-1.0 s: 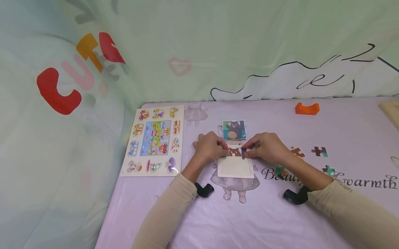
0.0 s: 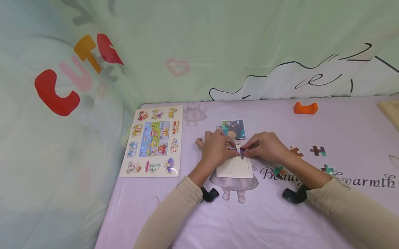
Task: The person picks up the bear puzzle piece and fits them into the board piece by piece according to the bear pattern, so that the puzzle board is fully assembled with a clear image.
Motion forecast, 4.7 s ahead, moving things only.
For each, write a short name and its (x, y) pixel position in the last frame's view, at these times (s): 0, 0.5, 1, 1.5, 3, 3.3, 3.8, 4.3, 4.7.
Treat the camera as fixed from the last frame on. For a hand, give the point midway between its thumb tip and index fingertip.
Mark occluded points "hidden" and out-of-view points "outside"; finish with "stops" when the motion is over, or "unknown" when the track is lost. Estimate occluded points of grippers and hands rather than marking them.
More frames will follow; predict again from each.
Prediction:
left hand: (245, 151) (248, 151) (247, 151) (247, 151) (243, 153) (243, 153) (242, 153) (237, 151) (231, 149)

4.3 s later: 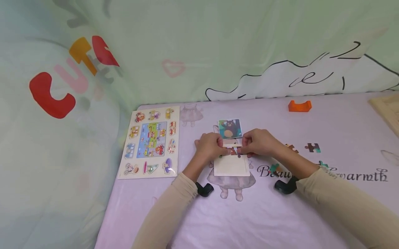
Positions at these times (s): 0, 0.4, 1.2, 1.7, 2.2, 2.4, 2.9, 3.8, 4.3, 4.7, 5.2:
teal and brown edge puzzle piece: hidden hidden hidden (275, 151) (275, 151) (275, 151) (275, 150) (271, 150) (254, 148) (241, 150) (230, 155)
left hand: (234, 150) (228, 148) (226, 147) (228, 151) (228, 150) (228, 149) (229, 147) (229, 145) stops
right hand: (250, 150) (250, 150) (253, 150) (272, 142) (284, 149) (285, 150) (285, 152) (282, 150) (266, 147) (253, 148) (244, 153)

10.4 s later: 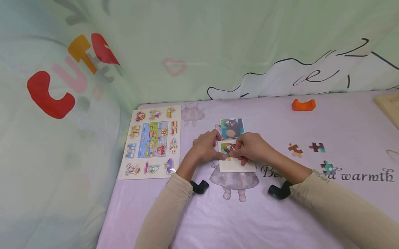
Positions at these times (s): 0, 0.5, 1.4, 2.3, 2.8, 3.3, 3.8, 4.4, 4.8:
right hand: (243, 155) (246, 156) (277, 147) (298, 146) stops

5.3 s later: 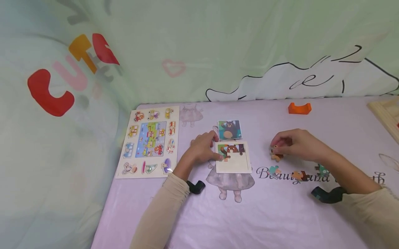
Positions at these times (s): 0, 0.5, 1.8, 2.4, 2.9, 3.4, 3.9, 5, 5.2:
brown bear-belly puzzle piece: (276, 154) (262, 155) (236, 155) (231, 157) stops
right hand: (280, 150) (267, 150) (245, 151) (243, 154) (243, 153) (244, 153) stops

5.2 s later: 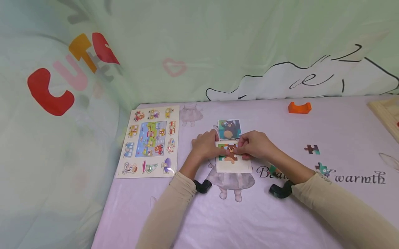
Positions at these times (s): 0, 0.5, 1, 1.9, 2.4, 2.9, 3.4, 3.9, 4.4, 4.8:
right hand: (246, 151) (246, 152) (247, 153) (247, 153) (247, 152) (248, 152) (248, 152) (248, 152) (265, 148) (289, 146)

